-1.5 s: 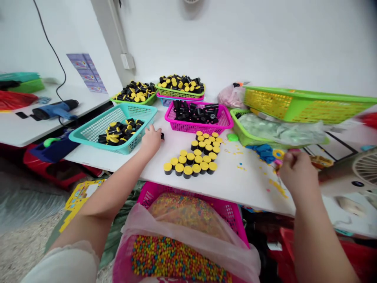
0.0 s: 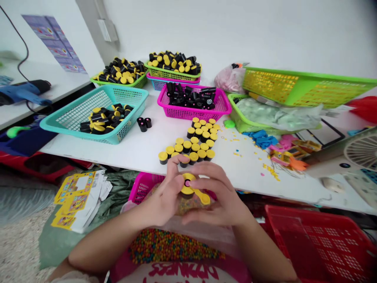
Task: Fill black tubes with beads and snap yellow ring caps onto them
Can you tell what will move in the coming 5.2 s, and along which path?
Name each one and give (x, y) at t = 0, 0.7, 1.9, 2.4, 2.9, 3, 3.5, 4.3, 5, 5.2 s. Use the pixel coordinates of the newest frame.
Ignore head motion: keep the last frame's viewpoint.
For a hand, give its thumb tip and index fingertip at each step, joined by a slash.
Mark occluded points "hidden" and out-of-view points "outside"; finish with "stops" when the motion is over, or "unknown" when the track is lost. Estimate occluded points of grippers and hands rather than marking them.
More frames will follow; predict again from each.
black tube: (186, 191) (199, 199) (162, 161) (166, 160) stops
yellow ring cap: (188, 184) (205, 203) (161, 157) (165, 156) stops
bunch of yellow ring caps: hidden hidden hidden (349, 37) (317, 100) (265, 138) (244, 159) stops
black tube: hidden hidden hidden hidden hidden hidden (142, 123) (187, 181) (185, 184) (187, 191)
left hand: (184, 173)/(188, 165) (196, 216)/(204, 186) (162, 159)/(160, 144) (169, 160)/(166, 145) (153, 148)/(149, 137) (150, 145)/(146, 137) (148, 127)/(141, 121) (203, 192)/(190, 175) (196, 186)/(185, 173) (187, 174)/(186, 163)
right hand: (184, 216)/(189, 186) (214, 216)/(204, 185) (285, 72)/(296, 72) (327, 45)/(331, 45) (289, 113)/(282, 112) (265, 143)/(257, 142) (263, 155)/(245, 149) (201, 170)/(195, 168) (197, 173)/(194, 172) (192, 196)/(193, 175)

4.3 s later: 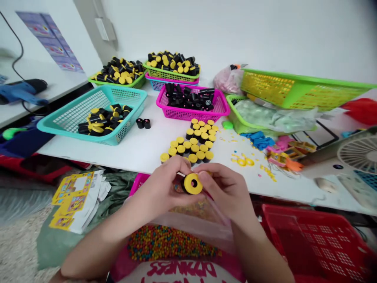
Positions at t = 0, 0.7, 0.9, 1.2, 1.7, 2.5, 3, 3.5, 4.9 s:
black tube: (186, 184) (183, 186) (186, 194) (190, 194) (191, 192) (154, 167) (167, 161) stops
yellow ring cap: (193, 184) (190, 183) (190, 184) (190, 181) (193, 191) (154, 164) (167, 157) stops
black tube: (140, 123) (140, 123) (140, 123) (140, 123) (140, 123) (140, 123) (140, 123) hidden (193, 193)
yellow ring cap: hidden hidden hidden hidden hidden (242, 160) (233, 157) (228, 159) (194, 187)
left hand: (201, 195)/(189, 178) (195, 189)/(184, 176) (186, 177)/(185, 166) (189, 171)/(196, 170) (189, 194)/(198, 171) (158, 167)/(145, 142) (155, 136)/(150, 127) unknown
right hand: (200, 173)/(194, 171) (196, 176)/(192, 174) (190, 198)/(192, 178) (192, 196)/(193, 179) (204, 192)/(198, 171) (244, 158)/(240, 154) (235, 159)/(229, 156) (229, 161)/(224, 158) (202, 210)/(208, 206)

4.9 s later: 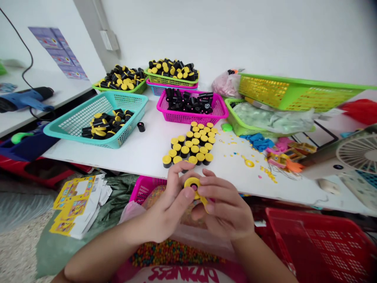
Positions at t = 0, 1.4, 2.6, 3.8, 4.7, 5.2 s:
black tube: (192, 192) (196, 195) (165, 165) (165, 165) (165, 165) hidden
yellow ring cap: (193, 187) (199, 196) (165, 161) (165, 161) (165, 161) hidden
black tube: (141, 127) (141, 127) (142, 127) (189, 195) (196, 195) (183, 186)
yellow ring cap: (249, 163) (249, 163) (246, 160) (193, 190) (197, 187) (184, 182)
left hand: (190, 188)/(196, 170) (191, 196)/(200, 196) (148, 129)/(141, 123) (188, 190)/(188, 174) (192, 192)/(194, 177) (181, 185)/(193, 178)
right hand: (201, 209)/(205, 202) (196, 200)/(186, 182) (242, 158)/(240, 154) (204, 209)/(194, 203) (200, 206)/(202, 182) (200, 182)/(202, 154)

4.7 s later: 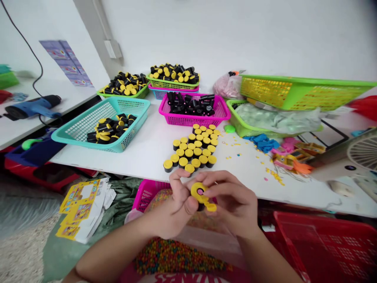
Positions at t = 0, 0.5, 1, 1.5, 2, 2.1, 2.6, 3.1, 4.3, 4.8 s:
black tube: (199, 200) (186, 191) (165, 172) hidden hidden hidden hidden hidden hidden hidden
yellow ring cap: (200, 191) (187, 186) (165, 167) hidden hidden hidden hidden hidden hidden hidden
bunch of yellow-capped black tubes: (186, 160) (186, 160) (187, 163) (180, 172) (102, 121) (100, 122) hidden hidden hidden hidden
bunch of yellow-capped black tubes: (201, 142) (201, 142) (201, 142) (201, 142) (201, 142) (201, 142) (201, 142) (198, 143) (164, 140) (107, 132)
left hand: (195, 196)/(197, 180) (184, 189)/(196, 182) (178, 180)/(169, 152) (175, 191)/(186, 162) (104, 129)/(106, 111) (100, 126)/(98, 112) (160, 147)/(158, 125) (198, 160)/(194, 132) (159, 156)/(169, 128) (109, 128)/(103, 110)
right hand: (204, 210)/(206, 186) (204, 186)/(205, 157) (193, 180)/(202, 150) (182, 192)/(183, 155) (102, 128)/(117, 110) (94, 123)/(113, 108) (186, 153)/(195, 124) (199, 158)/(203, 134) (160, 151)/(161, 123) (122, 136)/(127, 112)

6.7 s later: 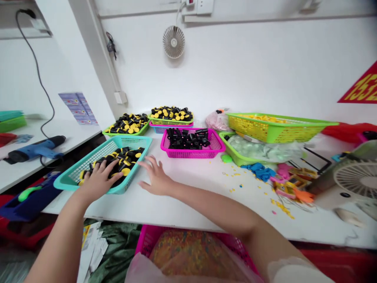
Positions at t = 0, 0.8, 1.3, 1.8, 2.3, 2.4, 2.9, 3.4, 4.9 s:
handful of black tubes: hidden hidden hidden hidden hidden hidden hidden (174, 144) (232, 170)
left hand: (120, 172)/(117, 161) (175, 160)/(168, 152) (170, 158)/(163, 152) (169, 157)/(162, 152) (170, 155)/(164, 150) (171, 153)/(168, 148) (169, 152)/(170, 148) (170, 152)/(170, 148) (211, 172)/(213, 167)
right hand: (140, 185)/(139, 163) (215, 169)/(220, 163) (209, 193)/(206, 181) (223, 187)/(221, 176) (231, 171)/(231, 168) (227, 166)/(223, 167) (177, 149)/(181, 138) (175, 147)/(177, 145) (252, 200)/(241, 184)

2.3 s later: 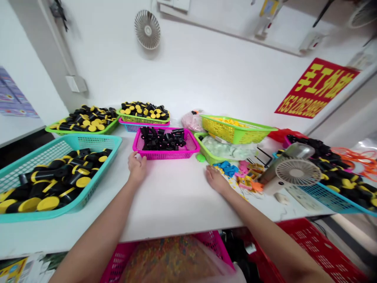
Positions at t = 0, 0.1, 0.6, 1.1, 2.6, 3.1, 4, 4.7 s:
handful of black tubes: hidden hidden hidden (149, 145) (208, 173) (197, 170) stops
black tube: hidden hidden hidden hidden (218, 190) (205, 168) (200, 166) (200, 166)
black tube: hidden hidden hidden hidden hidden (188, 187) (184, 200) (198, 173)
left hand: (145, 157)/(138, 151) (145, 155)/(142, 149) (143, 154)/(144, 150) (144, 154)/(145, 150) (188, 173)/(189, 168) (193, 170)/(195, 166) (188, 169)/(189, 163) (193, 178)/(193, 165)
right hand: (205, 170)/(204, 168) (201, 166)/(198, 167) (152, 150)/(157, 138) (150, 148)/(152, 145) (222, 196)/(213, 182) (203, 171)/(200, 166) (191, 206)/(179, 200) (199, 179)/(200, 164)

